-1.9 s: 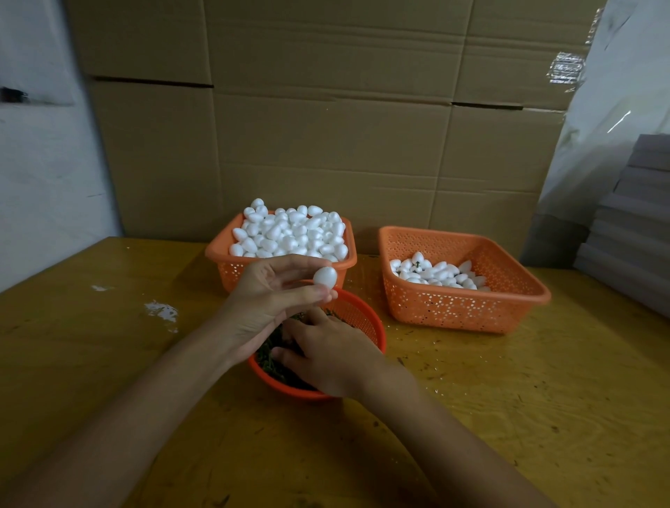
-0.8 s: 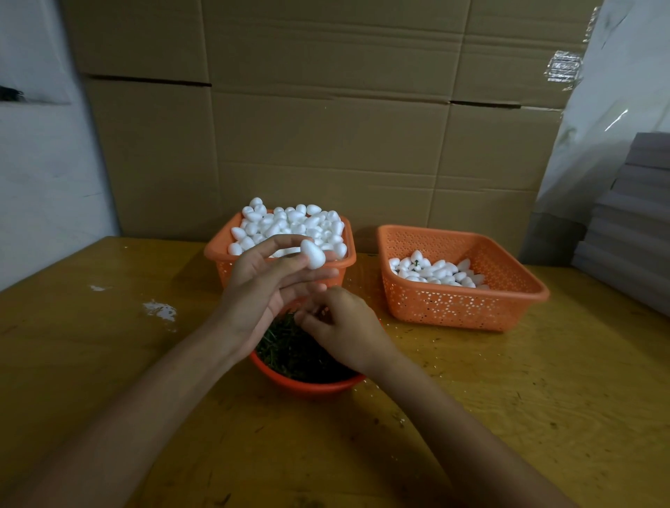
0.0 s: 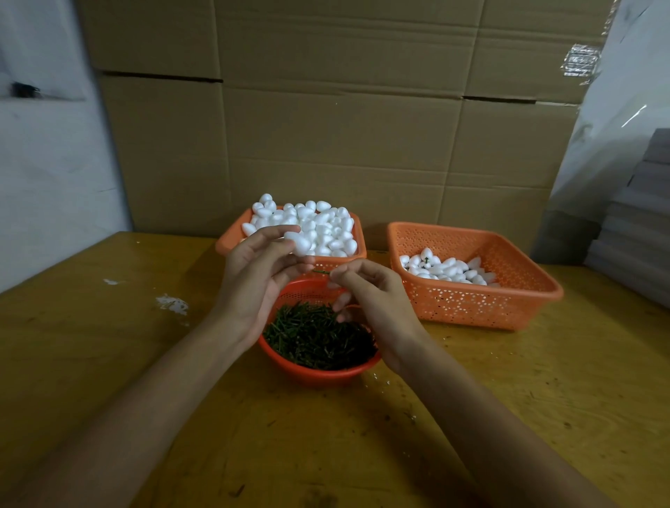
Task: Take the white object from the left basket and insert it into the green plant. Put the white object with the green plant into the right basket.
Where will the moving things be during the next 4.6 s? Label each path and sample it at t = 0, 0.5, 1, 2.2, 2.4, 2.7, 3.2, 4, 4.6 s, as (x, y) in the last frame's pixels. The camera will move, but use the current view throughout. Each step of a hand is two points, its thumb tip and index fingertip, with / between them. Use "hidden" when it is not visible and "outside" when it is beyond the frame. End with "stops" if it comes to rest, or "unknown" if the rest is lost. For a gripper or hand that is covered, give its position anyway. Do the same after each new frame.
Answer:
white foam egg-shaped bud: (297, 243) (304, 251) (319, 263) (326, 274) (327, 275) (330, 271) (406, 237) hidden hidden
left hand: (291, 244)/(298, 231) (297, 252)/(303, 239) (315, 267)/(317, 251) (322, 275)/(332, 258) (324, 278)/(333, 261) (325, 272)/(333, 256) (310, 252)/(315, 242) (308, 249)/(314, 250) (301, 251)/(311, 265)
right hand: (334, 274)/(331, 281) (338, 269)/(337, 274) (337, 275)/(334, 278) (323, 286)/(321, 282) (323, 286)/(321, 283) (324, 286)/(320, 284) (396, 248)/(390, 259) (430, 257)/(418, 281) (280, 342)/(287, 344)

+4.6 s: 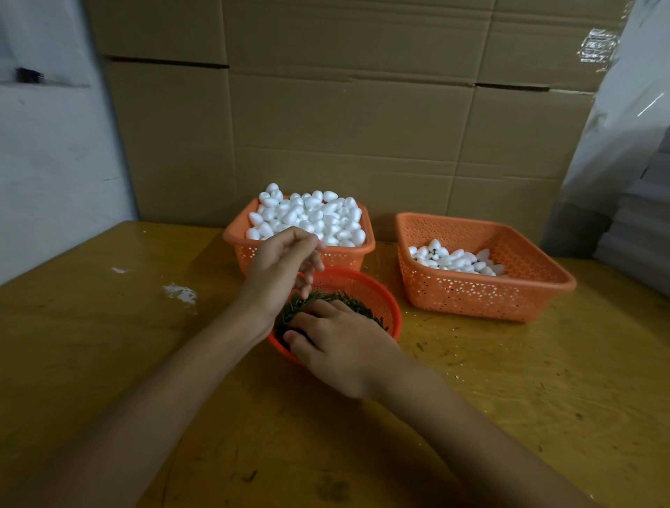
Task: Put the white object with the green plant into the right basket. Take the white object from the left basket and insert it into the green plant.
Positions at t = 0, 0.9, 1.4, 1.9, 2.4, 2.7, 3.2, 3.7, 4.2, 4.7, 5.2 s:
white foam egg-shaped bud: hidden hidden hidden hidden hidden hidden (277, 232) (267, 243) (267, 238) (290, 247) (297, 254)
left hand: (311, 240)/(321, 254) (307, 226)/(286, 236) (293, 232)/(282, 240) (291, 241)/(275, 245) (295, 240)/(281, 250) (292, 238)/(291, 233) (278, 241)/(279, 222) (262, 242)/(269, 231) (259, 227)/(271, 229) (289, 249)/(290, 232) (296, 257)/(297, 242)
right hand: (290, 331)/(296, 333) (291, 333)/(299, 337) (290, 335)/(301, 337) (291, 333)/(300, 334) (291, 333)/(300, 336) (290, 333)/(300, 335) (289, 335)/(290, 329) (291, 323)/(297, 326) (314, 286)/(316, 285) (331, 272)/(331, 271) (334, 271)/(338, 274)

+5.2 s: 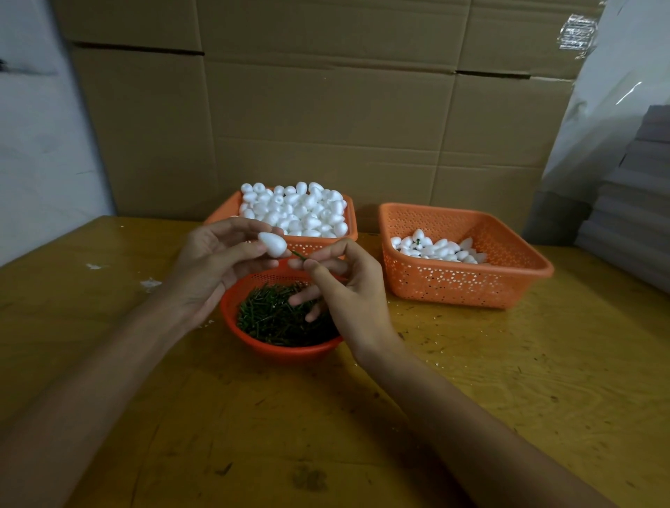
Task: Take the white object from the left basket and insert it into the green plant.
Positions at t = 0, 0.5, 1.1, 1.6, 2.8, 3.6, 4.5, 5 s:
white foam egg-shaped bud: (272, 244) (270, 245) (268, 245) (269, 250) (270, 257) (273, 260) (276, 259) (278, 255)
left hand: (270, 246)/(271, 231) (264, 243)/(270, 228) (261, 253)/(260, 227) (266, 263)/(263, 223) (270, 271)/(273, 230) (276, 274)/(279, 239) (283, 271)/(282, 245) (275, 260)/(279, 239)

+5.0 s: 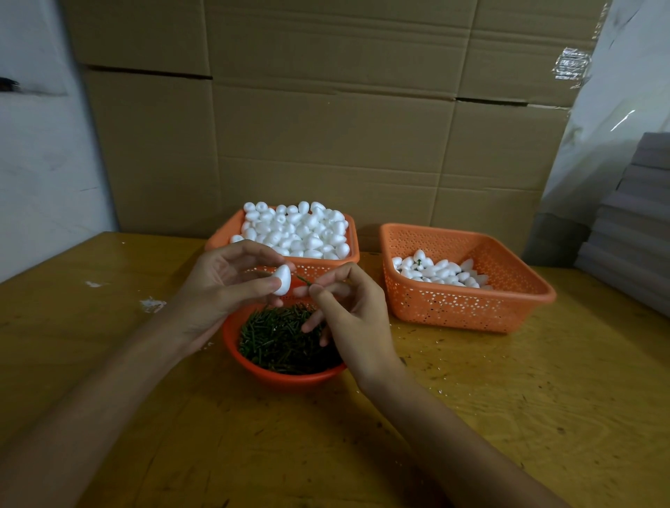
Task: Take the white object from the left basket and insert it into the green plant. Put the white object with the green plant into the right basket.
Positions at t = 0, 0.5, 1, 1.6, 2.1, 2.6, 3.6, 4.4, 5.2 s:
white foam egg-shaped bud: (282, 280) (280, 277) (275, 275) (277, 280) (284, 286) (288, 289) (386, 237) hidden hidden
small green plant stem: (304, 280) (307, 278) (300, 282) (296, 290) (298, 298) hidden hidden hidden hidden
left hand: (278, 285)/(283, 264) (281, 279)/(281, 259) (273, 275)/(277, 249) (280, 293)/(276, 261) (283, 295)/(284, 266) (284, 296)/(284, 258) (295, 290)/(295, 287) (292, 287)/(294, 293) (301, 311)/(302, 320)
right hand: (316, 285)/(320, 287) (317, 283)/(317, 278) (311, 288)/(314, 287) (308, 294)/(308, 290) (302, 298)/(313, 297) (293, 306)/(310, 297) (379, 260)/(394, 253) (421, 270)/(428, 271) (293, 328)/(288, 337)

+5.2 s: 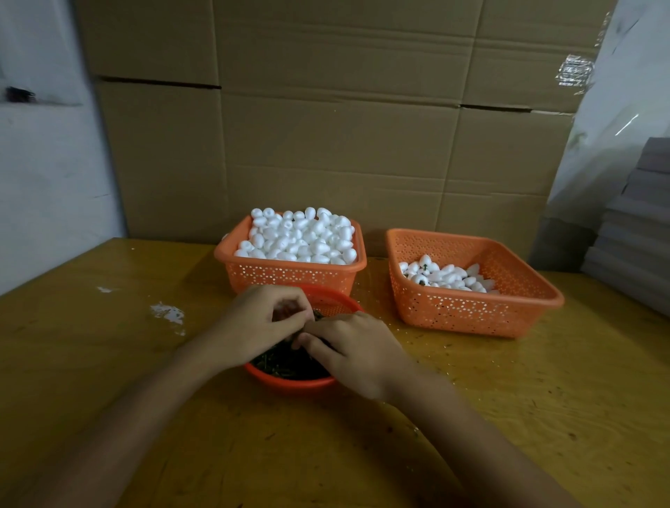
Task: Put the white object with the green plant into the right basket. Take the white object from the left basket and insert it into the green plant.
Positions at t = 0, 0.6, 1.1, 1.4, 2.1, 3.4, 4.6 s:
left hand: (311, 316)/(312, 325) (310, 311)/(314, 319) (315, 259)/(319, 249) (327, 257)/(302, 283) (305, 245)/(296, 245) (311, 302)/(315, 261) (305, 309)/(307, 272)
right hand: (304, 332)/(298, 341) (303, 332)/(305, 344) (303, 334)/(301, 339) (303, 334)/(300, 339) (303, 335)/(301, 341) (308, 343)/(305, 336) (311, 346)/(297, 344)

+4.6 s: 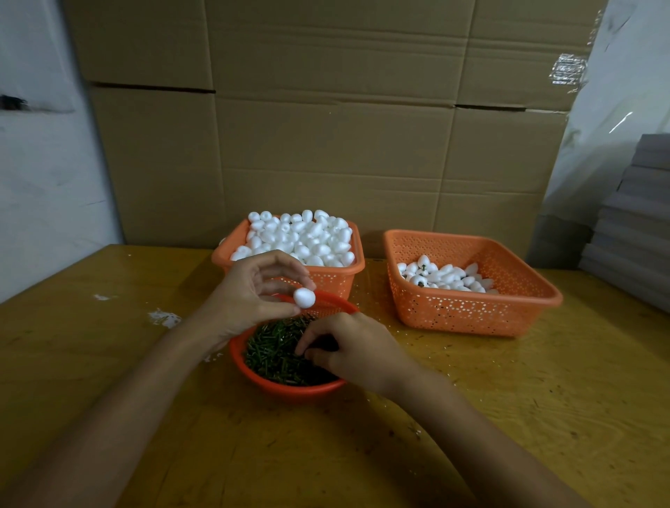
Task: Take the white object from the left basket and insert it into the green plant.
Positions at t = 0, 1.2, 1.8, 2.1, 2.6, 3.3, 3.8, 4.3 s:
white foam egg-shaped bud: (304, 297) (305, 302) (309, 302) (307, 301) (305, 297) (305, 292) (297, 290) (294, 282)
small green plant stem: hidden hidden hidden hidden hidden hidden (309, 315) (318, 295)
left hand: (304, 313)/(305, 276) (304, 316)/(307, 291) (312, 315)/(313, 292) (310, 313)/(314, 283) (307, 309)/(316, 282) (307, 306)/(310, 280) (305, 305)/(297, 281) (303, 293)/(301, 278)
right hand: (310, 350)/(296, 348) (310, 349)/(296, 347) (312, 350)/(297, 346) (301, 347)/(291, 344) (294, 359)/(289, 350) (305, 321)/(301, 322) (308, 320)/(311, 320) (326, 293)/(330, 295)

